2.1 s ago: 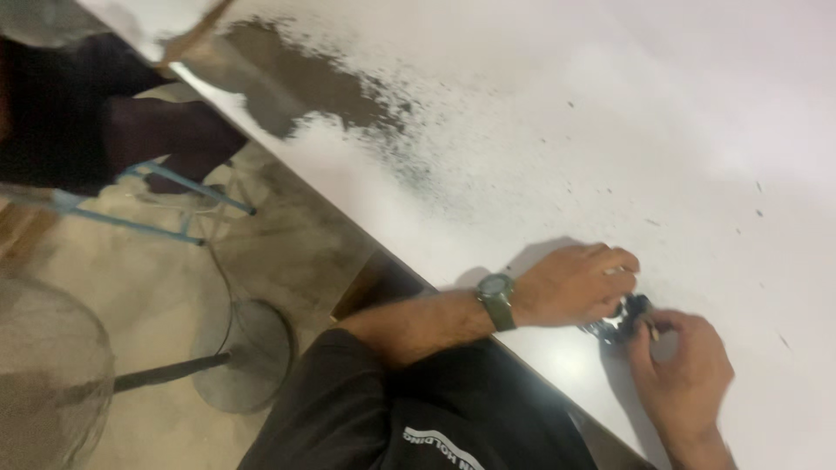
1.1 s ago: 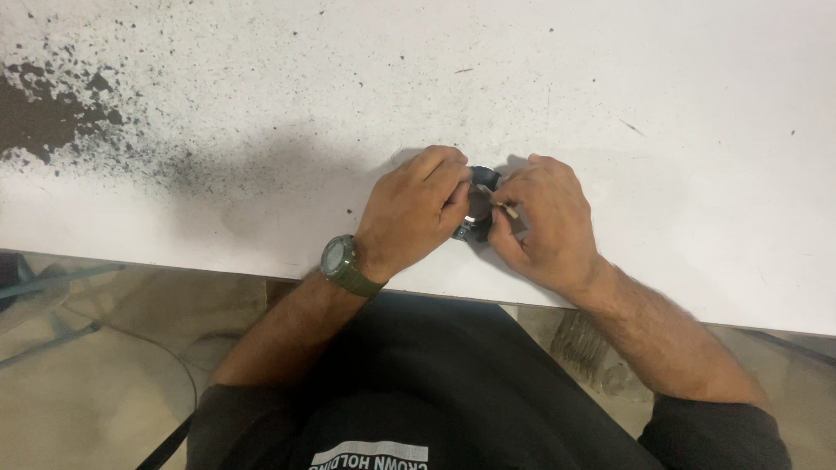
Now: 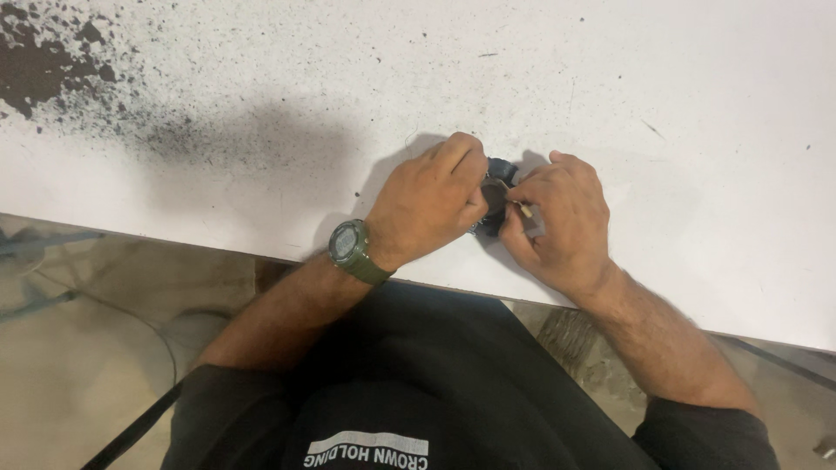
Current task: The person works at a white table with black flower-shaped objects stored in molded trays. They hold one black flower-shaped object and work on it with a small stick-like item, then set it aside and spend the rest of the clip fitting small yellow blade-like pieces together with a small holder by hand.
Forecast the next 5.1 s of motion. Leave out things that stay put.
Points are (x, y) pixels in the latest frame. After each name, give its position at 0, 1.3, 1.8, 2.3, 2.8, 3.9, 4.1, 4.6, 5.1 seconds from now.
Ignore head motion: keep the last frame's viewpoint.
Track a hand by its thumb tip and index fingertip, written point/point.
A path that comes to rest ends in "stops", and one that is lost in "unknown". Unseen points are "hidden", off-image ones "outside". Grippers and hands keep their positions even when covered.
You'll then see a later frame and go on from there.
black flower-shaped part with metal ring: (486, 197) (580, 132) (637, 117) hidden hidden (708, 123) stops
black flower-shaped part with metal ring: hidden hidden hidden hidden hidden outside (18, 21) (299, 133) (406, 218)
small blade with yellow taped grip: (519, 202) (617, 122) (617, 91) (617, 57) (607, 50) (607, 61) (608, 70) (607, 81) (556, 146)
left hand: (472, 185)/(474, 169) (299, 162)/(291, 168) (69, 160)/(44, 159) (258, 129)/(240, 141) (250, 129)/(232, 135) (164, 117)/(130, 86) (38, 2)/outside (347, 162)/(280, 15) (430, 252)/(443, 150)
right hand: (512, 204)/(514, 193) (605, 129)/(631, 120) (597, 62)/(615, 51) (579, 63)/(592, 47) (588, 66)/(601, 47) (605, 78)/(628, 64) (601, 81)/(626, 67) (599, 91)/(624, 68) (552, 158)/(574, 142)

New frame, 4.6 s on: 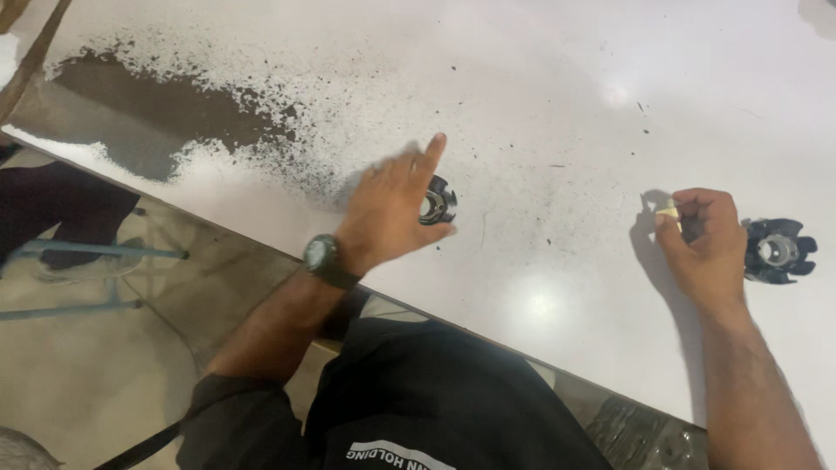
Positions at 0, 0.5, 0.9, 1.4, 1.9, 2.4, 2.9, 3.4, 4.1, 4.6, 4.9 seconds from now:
black flower-shaped part with metal ring: (430, 204) (500, 276) (501, 273) (503, 272) (504, 273) (498, 272) (486, 274) (492, 282) (495, 286) stops
small blade with yellow taped grip: (667, 210) (622, 251) (527, 295) (526, 299) (526, 296) (520, 298) (527, 292) (523, 296) (523, 293) (510, 306) (512, 305)
left hand: (451, 232)/(438, 130) (506, 315)/(539, 232) (502, 280)/(498, 264) (501, 277)/(501, 266) (508, 277)/(504, 270) (494, 272)/(496, 262) (469, 260)/(458, 248) (484, 265)/(483, 255) (485, 286)/(491, 275) (482, 275)/(482, 266) (481, 279)/(481, 267)
right hand: (661, 216)/(683, 203) (618, 260)/(638, 249) (521, 297)/(534, 287) (520, 296)/(528, 285) (520, 293)/(527, 283) (512, 294)/(518, 282) (519, 288)/(528, 279) (514, 292)/(524, 285) (515, 292)/(525, 285) (504, 304)/(508, 296) (505, 300)/(510, 292)

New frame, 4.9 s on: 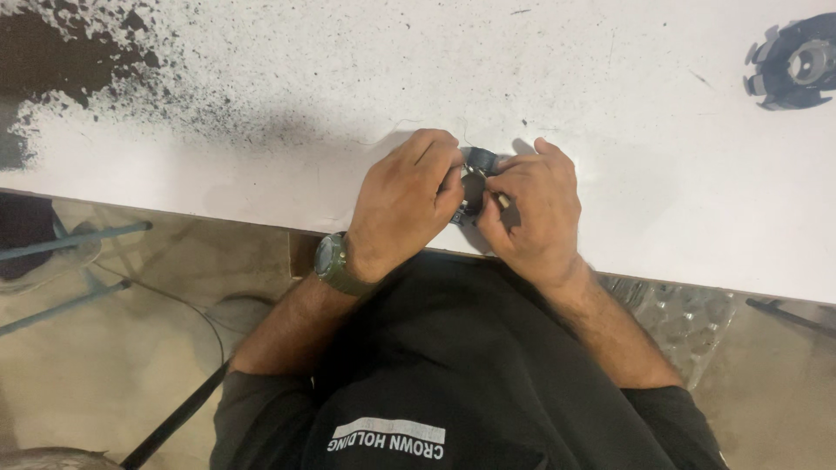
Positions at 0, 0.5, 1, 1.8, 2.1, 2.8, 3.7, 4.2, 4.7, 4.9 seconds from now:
black flower-shaped part with metal ring: (468, 185) (468, 185) (465, 186) (650, 144) (738, 147) stops
black flower-shaped part with metal ring: hidden hidden hidden hidden (118, 18) (481, 97) (475, 203) (479, 205) (471, 209) (473, 208)
small blade with yellow taped grip: (498, 196) (495, 195) (491, 196) (665, 156) (646, 169) (642, 177) (523, 213) (512, 228) (505, 234) (505, 230)
left hand: (455, 174)/(452, 160) (458, 173)/(450, 161) (448, 184)/(445, 161) (261, 142)/(237, 121) (150, 46)/outside (495, 138)/(500, 13) (458, 188)/(445, 176) (481, 211)/(479, 191) (469, 217)/(468, 205) (480, 218)/(477, 207)
right hand: (488, 192)/(492, 182) (488, 191)/(492, 183) (478, 191)/(484, 181) (666, 170)/(683, 165) (643, 184)/(664, 178) (638, 186)/(658, 174) (517, 213)/(528, 204) (506, 229)/(520, 218) (496, 227)/(504, 218) (499, 224)/(506, 215)

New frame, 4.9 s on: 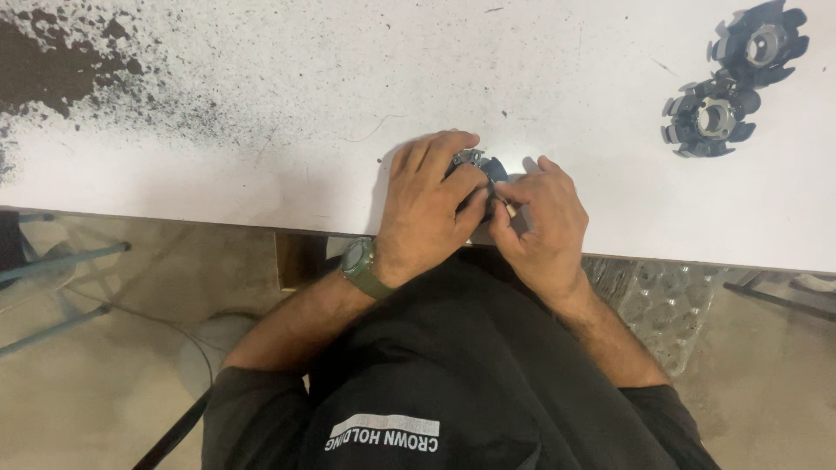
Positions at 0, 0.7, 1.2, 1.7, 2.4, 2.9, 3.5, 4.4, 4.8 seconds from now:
black flower-shaped part with metal ring: (473, 185) (481, 180) (475, 186) (477, 187) (478, 189) (475, 201) stops
small blade with yellow taped grip: (506, 205) (514, 204) (529, 189) (514, 191) (515, 196) (514, 197) (511, 204) (505, 218) (498, 205)
left hand: (480, 195)/(477, 183) (478, 182)/(475, 168) (462, 182)/(455, 162) (476, 182)/(473, 158) (473, 183)/(474, 169) (476, 166)/(473, 162) (475, 196)/(476, 182) (465, 196)/(465, 182) (460, 196)/(459, 180)
right hand: (499, 201)/(505, 189) (503, 198)/(507, 187) (526, 192)/(540, 183) (508, 191)/(518, 182) (507, 195)/(518, 186) (504, 196)/(517, 185) (503, 199)/(516, 188) (496, 209)/(504, 205) (490, 210)/(494, 200)

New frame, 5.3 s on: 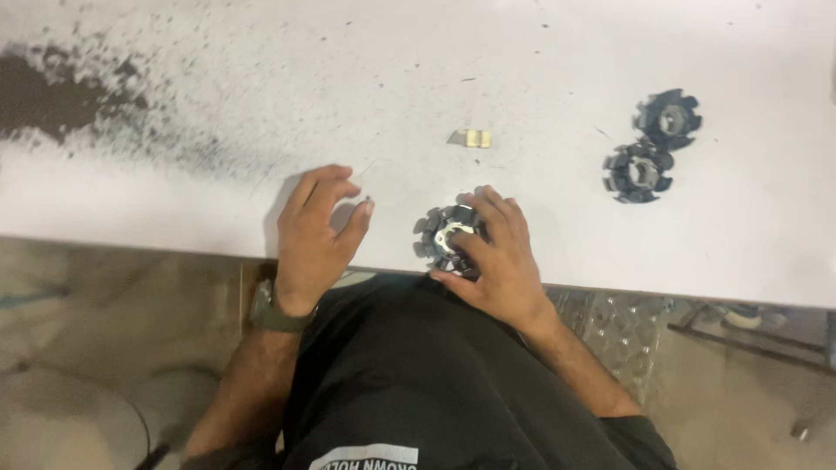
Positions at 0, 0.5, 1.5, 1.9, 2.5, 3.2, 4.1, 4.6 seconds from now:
black flower-shaped part with metal ring: (667, 119) (667, 119) (667, 119) (557, 188) (810, 197) hidden hidden hidden
black flower-shaped part with metal ring: (637, 172) (637, 172) (676, 102) (557, 181) (817, 194) hidden hidden hidden
black flower-shaped part with metal ring: (452, 240) (640, 166) (681, 97) (551, 173) (807, 189) hidden hidden hidden
left hand: (365, 206)/(353, 192) (356, 216)/(346, 202) (351, 215)/(343, 199) (348, 216)/(339, 203) (349, 212)/(343, 200) (352, 214)/(348, 202) (349, 213)/(345, 202) (382, 208)/(375, 199)
right hand: (441, 277)/(457, 244) (596, 180)/(645, 169) (623, 118)/(686, 97) (504, 214)/(543, 173) (708, 224)/(793, 217) (690, 233)/(713, 236) (689, 234)/(711, 238) (504, 157)/(509, 130)

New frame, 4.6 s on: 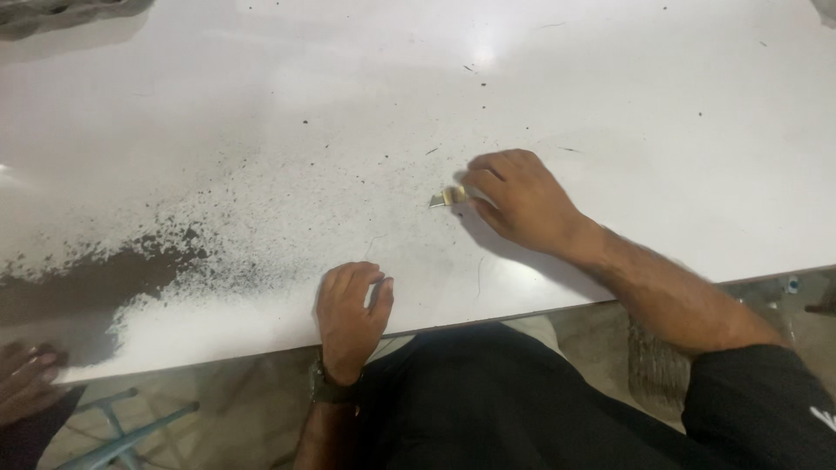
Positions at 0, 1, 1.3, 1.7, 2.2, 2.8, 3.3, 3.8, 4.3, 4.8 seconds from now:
small blade with yellow taped grip: (448, 196) (458, 186) (456, 187) (463, 190) (479, 191) (465, 188) stops
left hand: (386, 281)/(378, 276) (482, 294)/(485, 258) (431, 324)/(438, 291) (316, 340)/(311, 301) (413, 253)/(433, 218) (488, 253)/(496, 250) (484, 263)/(478, 243) (445, 233)/(446, 228) (454, 246)/(457, 240) (440, 245)/(444, 244)
right hand: (476, 205)/(471, 181) (471, 195)/(478, 182) (472, 197)/(479, 185) (474, 200)/(474, 187) (487, 206)/(480, 191) (488, 255)/(477, 230) (476, 246)/(479, 245) (467, 245)/(462, 239) (458, 243)/(451, 239) (460, 265)/(461, 256)

